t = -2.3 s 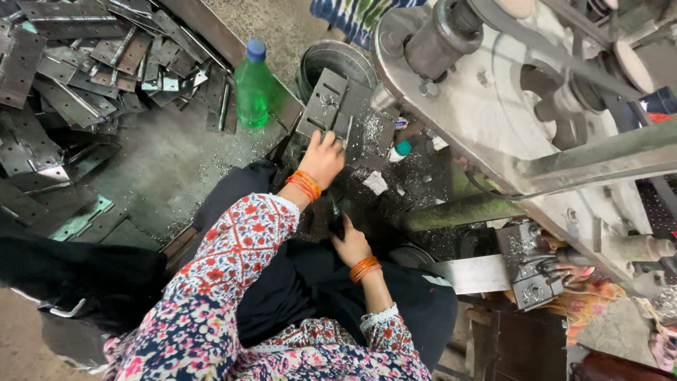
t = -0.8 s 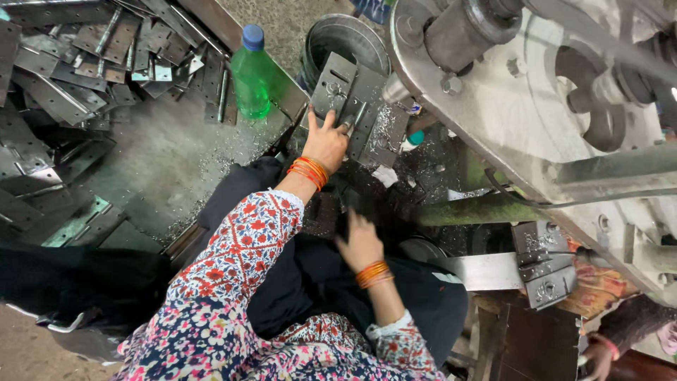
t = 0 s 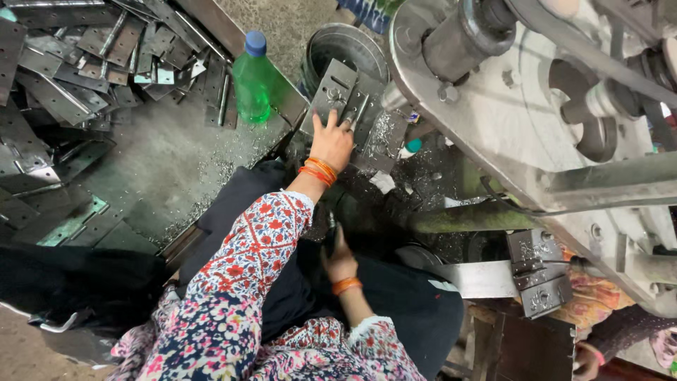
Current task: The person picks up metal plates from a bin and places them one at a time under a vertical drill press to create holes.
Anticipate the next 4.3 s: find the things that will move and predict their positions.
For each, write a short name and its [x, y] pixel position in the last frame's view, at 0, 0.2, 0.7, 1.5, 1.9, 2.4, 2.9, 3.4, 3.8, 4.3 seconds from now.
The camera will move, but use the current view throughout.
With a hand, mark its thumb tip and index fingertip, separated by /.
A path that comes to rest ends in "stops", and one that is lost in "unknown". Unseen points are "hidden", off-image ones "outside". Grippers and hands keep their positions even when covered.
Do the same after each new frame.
steel hinge plate: [361, 112] [356, 111] [364, 109] [373, 95] stops
steel hinge plate: hidden hidden hidden hidden hidden hidden [206, 81] [184, 142] [187, 132] [332, 122]
black drill press lever: [330, 226] [327, 227] [327, 232] [333, 225] [345, 208] stops
left hand: [344, 140]/[345, 132] [343, 141]/[345, 130] [351, 138]/[351, 129] [358, 132]/[354, 115] [265, 132]/[257, 126] [228, 109]/[206, 85] [224, 111]/[209, 85] [175, 168]/[171, 140] [179, 155]/[175, 132] [307, 144]/[328, 121]
right hand: [323, 245]/[341, 222] [321, 247]/[339, 226] [320, 251]/[336, 230] [325, 245]/[339, 227] [343, 237]/[356, 214] [343, 235]/[353, 208] [346, 233]/[356, 208] [343, 231]/[353, 206] stops

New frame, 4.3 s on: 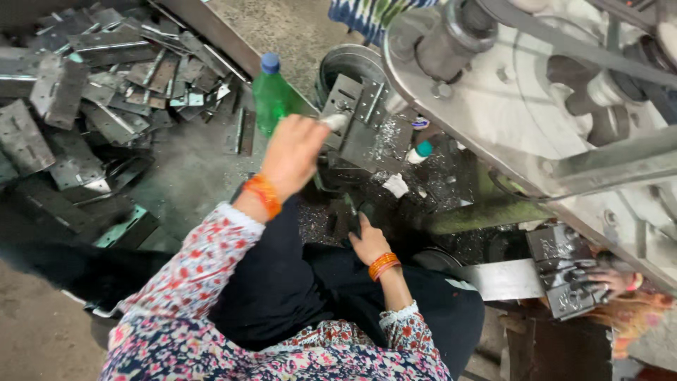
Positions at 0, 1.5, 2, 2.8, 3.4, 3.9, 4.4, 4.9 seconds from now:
steel hinge plate: [331, 129] [361, 129] [371, 129] [370, 120] [372, 118] [376, 118] [375, 115] [376, 109]
black drill press lever: [352, 213] [345, 226] [360, 220] [345, 226] [342, 232] [352, 219] [343, 231] [339, 236]
left hand: [310, 150]/[327, 128] [350, 164]/[362, 153] [356, 155]/[352, 150] [358, 156]/[355, 151] [360, 150]/[358, 148] [361, 149]/[360, 143] [361, 151]/[361, 139] [362, 140]/[363, 130]
right hand: [350, 234]/[363, 211] [337, 249]/[354, 230] [349, 248]/[363, 225] [339, 249]/[354, 230] [341, 253]/[355, 234] [352, 248]/[365, 225] [342, 250]/[358, 229] [337, 255]/[351, 238]

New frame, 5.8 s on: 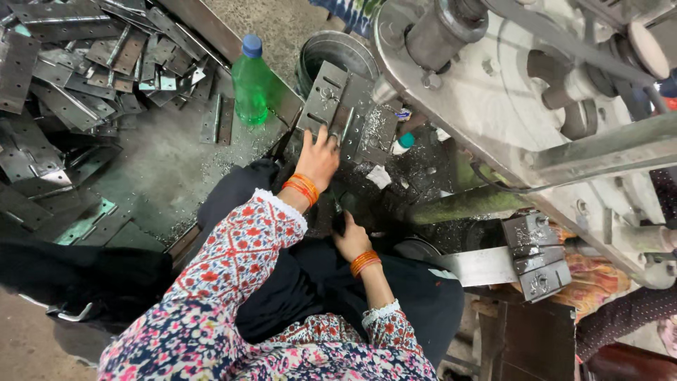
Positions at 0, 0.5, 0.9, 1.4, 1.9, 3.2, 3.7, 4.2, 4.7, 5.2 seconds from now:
steel hinge plate: [347, 131] [350, 143] [377, 154] [345, 144] [350, 124] [352, 108] [359, 98] [361, 94] [355, 92] [355, 92]
black drill press lever: [338, 212] [341, 208] [341, 208] [341, 208] [326, 225] [320, 228] [331, 217] [327, 226] [330, 223] [325, 205]
left hand: [332, 160]/[331, 151] [341, 155]/[346, 141] [348, 142]/[347, 130] [338, 173]/[339, 142] [331, 149]/[335, 139] [340, 137]/[341, 127] [348, 129]/[345, 118] [349, 124]/[347, 117] [301, 132]/[302, 121] [224, 141]/[207, 122]
right hand: [332, 232]/[348, 209] [352, 214]/[366, 194] [385, 174]/[394, 167] [349, 184]/[352, 158] [321, 245]/[338, 223] [316, 251]/[332, 230] [329, 242]/[343, 218] [323, 249]/[339, 227] [328, 244]/[344, 221] [337, 233]/[348, 209]

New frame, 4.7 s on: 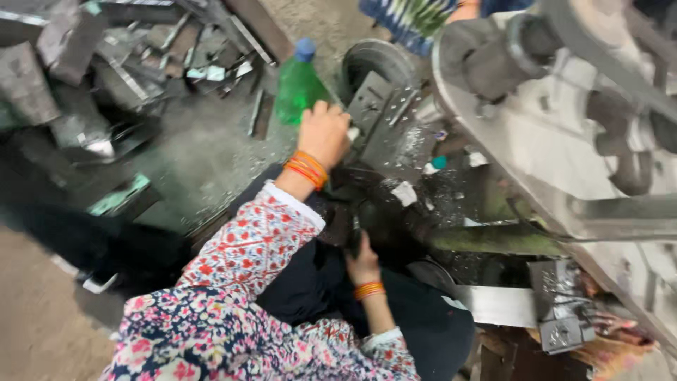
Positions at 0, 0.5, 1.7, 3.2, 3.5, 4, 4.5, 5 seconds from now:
steel hinge plate: [257, 113] [256, 108] [366, 141] [388, 140] [386, 127] [395, 123] [402, 111] [403, 105]
black drill press lever: [354, 231] [359, 216] [366, 219] [352, 234] [349, 234] [359, 229] [352, 230] [350, 236]
left hand: [339, 133]/[342, 122] [257, 129]/[244, 108] [343, 137]/[343, 107] [368, 161]/[367, 153] [372, 154]/[369, 150] [379, 148]/[377, 143] [385, 148]/[386, 137] [382, 138]/[380, 129]
right hand: [346, 249]/[364, 228] [358, 240]/[372, 217] [355, 238]/[373, 214] [341, 249]/[361, 229] [339, 251]/[357, 230] [351, 251]/[367, 229] [341, 248]/[359, 231] [340, 252]/[357, 233]

